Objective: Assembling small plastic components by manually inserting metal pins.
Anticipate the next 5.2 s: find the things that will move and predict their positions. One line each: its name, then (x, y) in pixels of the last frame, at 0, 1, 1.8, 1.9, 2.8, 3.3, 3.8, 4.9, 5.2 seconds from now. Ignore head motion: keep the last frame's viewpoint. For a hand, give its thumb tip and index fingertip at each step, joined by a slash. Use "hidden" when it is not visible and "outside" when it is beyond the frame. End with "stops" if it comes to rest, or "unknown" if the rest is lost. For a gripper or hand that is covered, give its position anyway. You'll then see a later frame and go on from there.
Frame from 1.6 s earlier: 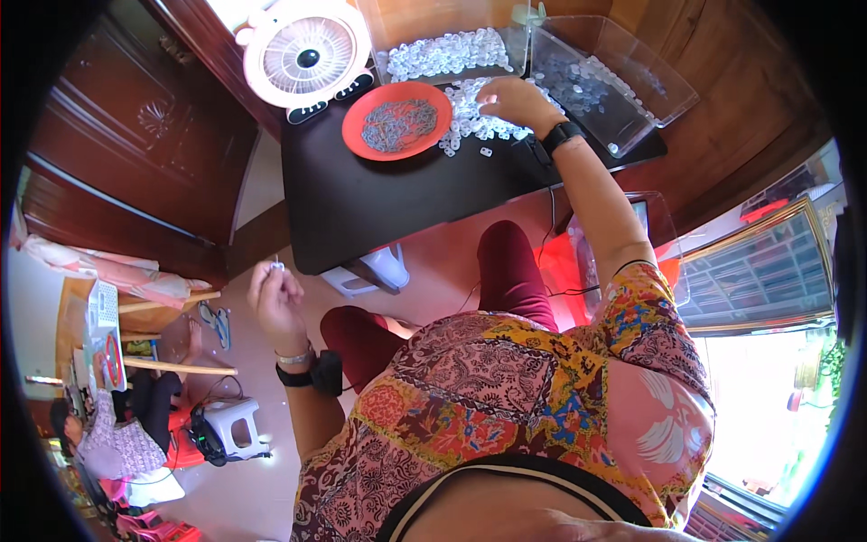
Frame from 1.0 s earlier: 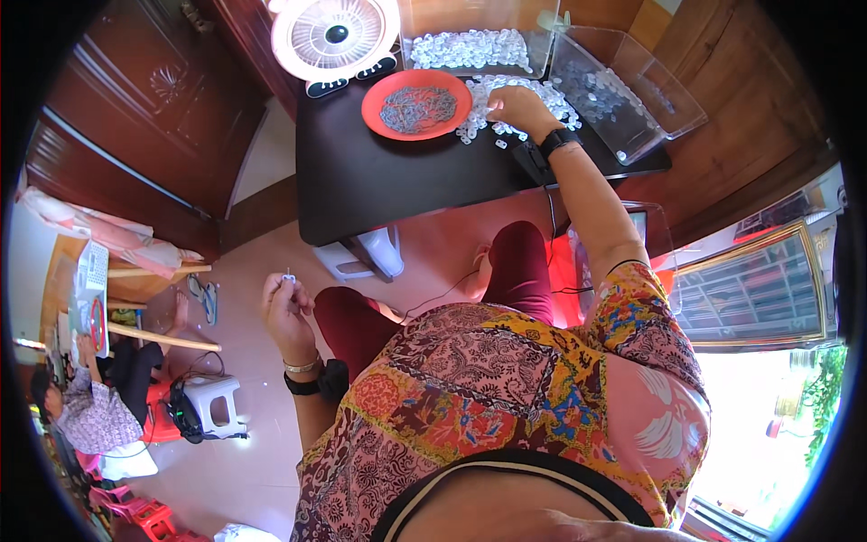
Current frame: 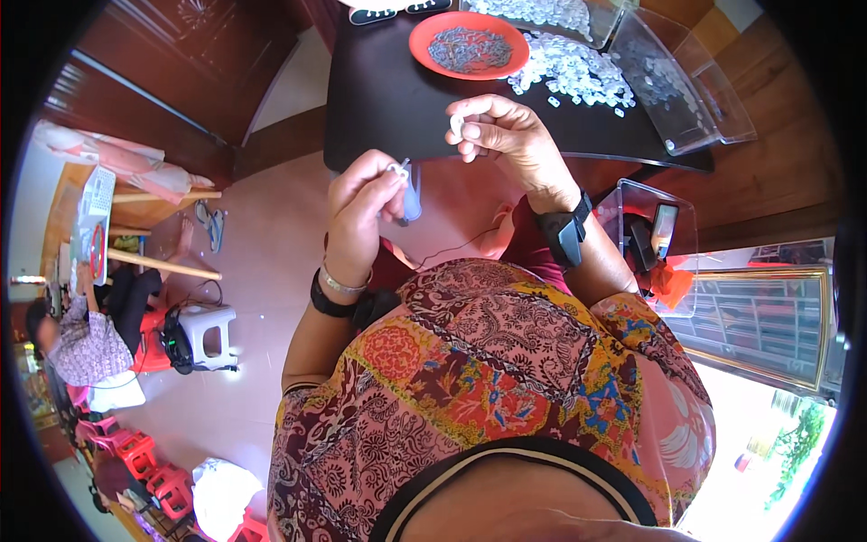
white oval plastic piece with a hole: (457, 125) (418, 159) hidden hidden (414, 169) (415, 168) (410, 176) stops
left hand: (390, 171)/(397, 191) (395, 183)/(402, 200) (389, 181)/(399, 196) (387, 180)/(397, 195) (403, 186)/(405, 203) (401, 187)/(403, 205) (403, 186)/(407, 202) (403, 177)/(420, 183) (403, 173)/(422, 181)
right hand: (468, 128)/(455, 114) (431, 157)/(425, 149) (416, 183)/(407, 173) (414, 188)/(404, 180) (426, 168)/(415, 162) (425, 166)/(417, 160) (422, 174)/(414, 168) (420, 190)/(414, 170) (419, 190)/(413, 165)

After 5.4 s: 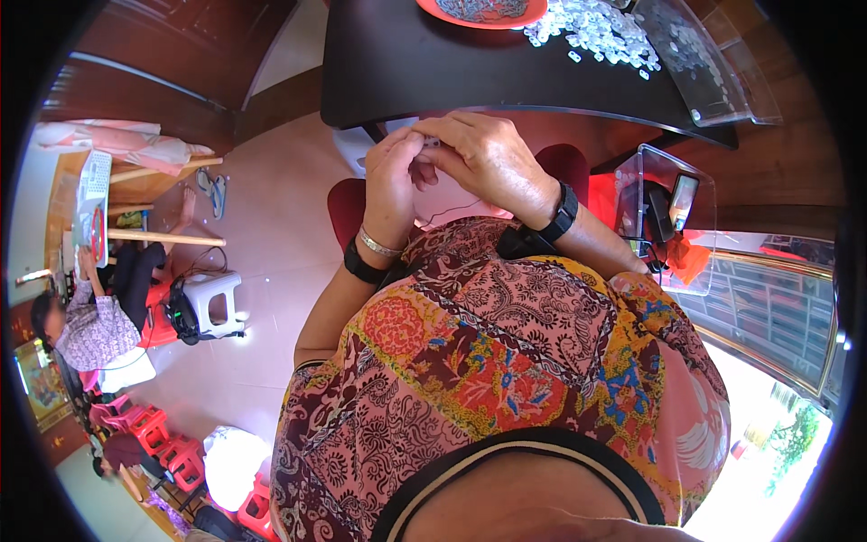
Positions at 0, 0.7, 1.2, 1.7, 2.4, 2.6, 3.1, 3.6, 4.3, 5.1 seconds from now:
white oval plastic piece with a hole: (432, 141) (437, 140) (441, 139) (432, 141) (434, 136) (435, 137) (434, 134) (435, 134) (416, 127) (434, 116)
small metal pin: hidden hidden hidden hidden hidden hidden hidden hidden (431, 148) (444, 129)
left hand: (411, 134)/(437, 141) (414, 141)/(438, 154) (423, 135)/(441, 151) (415, 138)/(434, 155) (420, 134)/(433, 153) (422, 133)/(436, 150) (420, 134)/(432, 152) (425, 138)/(432, 151) (407, 132)/(413, 149) (425, 121)/(429, 140)
right hand: (434, 153)/(425, 129) (432, 156)/(428, 141) (446, 152)/(446, 133) (430, 153)/(438, 139) (429, 156)/(438, 131) (432, 154)/(439, 134) (432, 150)/(433, 127) (437, 152)/(442, 140) (439, 158)/(441, 161) (450, 138)/(452, 139)

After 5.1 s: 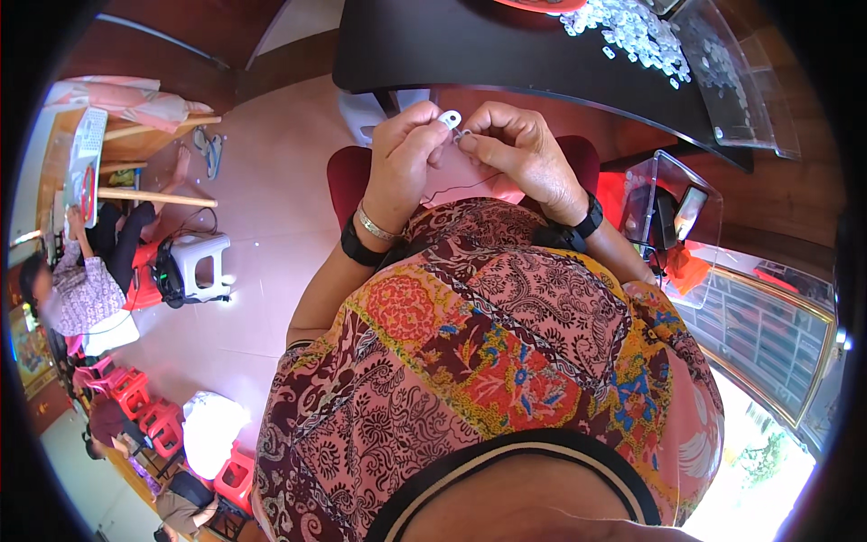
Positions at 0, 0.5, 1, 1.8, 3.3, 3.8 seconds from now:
white oval plastic piece with a hole: (450, 119) (451, 119) (451, 117) (455, 119) (463, 133) (464, 134)

